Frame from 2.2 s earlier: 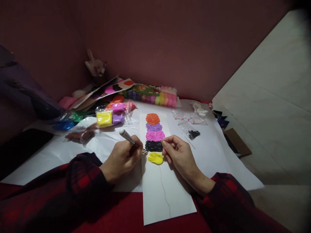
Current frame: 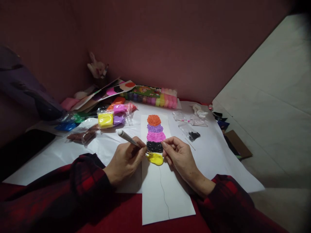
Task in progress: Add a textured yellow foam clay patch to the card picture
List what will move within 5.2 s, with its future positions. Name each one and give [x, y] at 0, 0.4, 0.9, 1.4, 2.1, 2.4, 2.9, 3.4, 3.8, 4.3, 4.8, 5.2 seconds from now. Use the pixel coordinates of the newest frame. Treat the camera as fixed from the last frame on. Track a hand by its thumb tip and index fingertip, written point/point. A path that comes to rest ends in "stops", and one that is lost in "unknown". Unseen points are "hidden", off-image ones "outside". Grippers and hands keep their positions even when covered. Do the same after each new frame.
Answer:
small metal fork: [135, 144] [139, 145] [137, 144] [136, 143] [138, 145] [140, 147] [140, 146] [138, 145] [136, 148] [140, 151] [138, 151] [134, 149]
left hand: [145, 149]/[146, 151] [146, 149]/[148, 152] [143, 148]/[145, 152] [143, 148]/[145, 151] [145, 150]/[147, 153] [148, 150]/[150, 154] [146, 150]/[149, 154] [143, 150]/[145, 154] [145, 154]/[147, 156] [148, 157]/[150, 158] [144, 157]/[146, 160] [140, 154]/[141, 159]

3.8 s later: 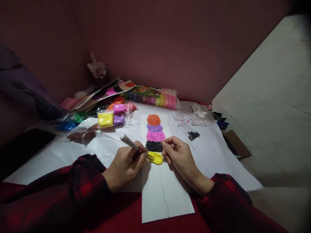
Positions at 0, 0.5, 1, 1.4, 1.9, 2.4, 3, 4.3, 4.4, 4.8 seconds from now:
small metal fork: [137, 148] [140, 151] [138, 151] [134, 148] [138, 152] [140, 153] [135, 148] [135, 144] [135, 144] [133, 141]
left hand: [146, 153]/[147, 155] [148, 156]/[150, 158] [144, 156]/[147, 159] [140, 153]/[141, 158] [147, 158]/[150, 160] [146, 157]/[149, 162] [141, 154]/[142, 158] [143, 150]/[144, 153] [142, 149]/[143, 152] [140, 148]/[141, 151]

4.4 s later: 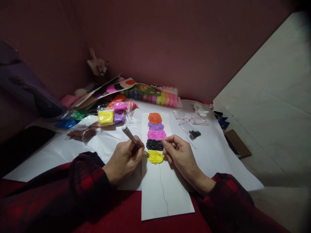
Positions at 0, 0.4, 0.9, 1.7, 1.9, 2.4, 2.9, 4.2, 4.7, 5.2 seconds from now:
small metal fork: [135, 142] [133, 139] [133, 141] [134, 140] [134, 141] [132, 141] [138, 147] stops
left hand: [142, 147]/[143, 150] [140, 146]/[141, 149] [141, 146]/[141, 149] [143, 146]/[142, 149] [142, 146]/[142, 149] [141, 147]/[141, 151] [146, 153]/[148, 155] [144, 153]/[146, 157] [141, 152]/[142, 157] [145, 153]/[145, 156]

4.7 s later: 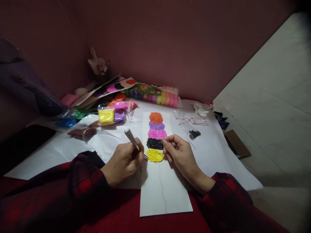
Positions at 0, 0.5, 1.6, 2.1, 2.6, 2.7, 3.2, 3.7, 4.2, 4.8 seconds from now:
small metal fork: [136, 146] [136, 147] [137, 147] [133, 143] stops

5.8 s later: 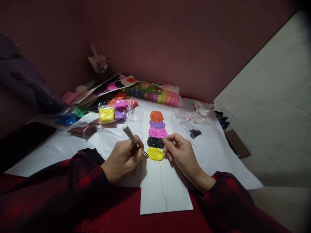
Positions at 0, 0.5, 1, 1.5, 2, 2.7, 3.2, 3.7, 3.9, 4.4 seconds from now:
small metal fork: [135, 142] [135, 142] [134, 140] [131, 139] [138, 173] [184, 139] [182, 140] stops
left hand: [141, 148]/[142, 152] [141, 148]/[142, 153] [141, 145]/[142, 150] [140, 144]/[141, 147] [151, 163]/[158, 154] [166, 198]/[162, 197] stops
right hand: [163, 138]/[164, 142] [163, 138]/[164, 142] [163, 138]/[165, 142] [163, 138]/[165, 142] [157, 160]/[151, 161] [166, 145]/[168, 146] [165, 147]/[166, 148] [164, 149]/[165, 151] [165, 150]/[165, 152] [167, 149]/[168, 153]

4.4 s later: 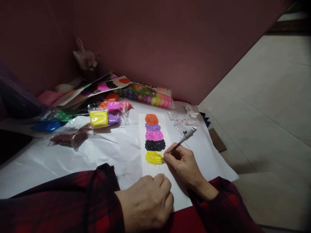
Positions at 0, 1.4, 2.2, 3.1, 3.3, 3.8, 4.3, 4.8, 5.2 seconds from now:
small metal fork: [179, 144] [179, 141] [185, 137] [179, 139] [180, 138] [184, 136] [179, 141] [180, 140] [180, 139]
right hand: [165, 153]/[166, 156] [164, 151]/[166, 153] [170, 144]/[173, 146] [164, 148]/[166, 150] [165, 147]/[167, 149] [169, 143]/[171, 145] [162, 148]/[163, 149] [164, 146]/[166, 148] [165, 145]/[167, 148]

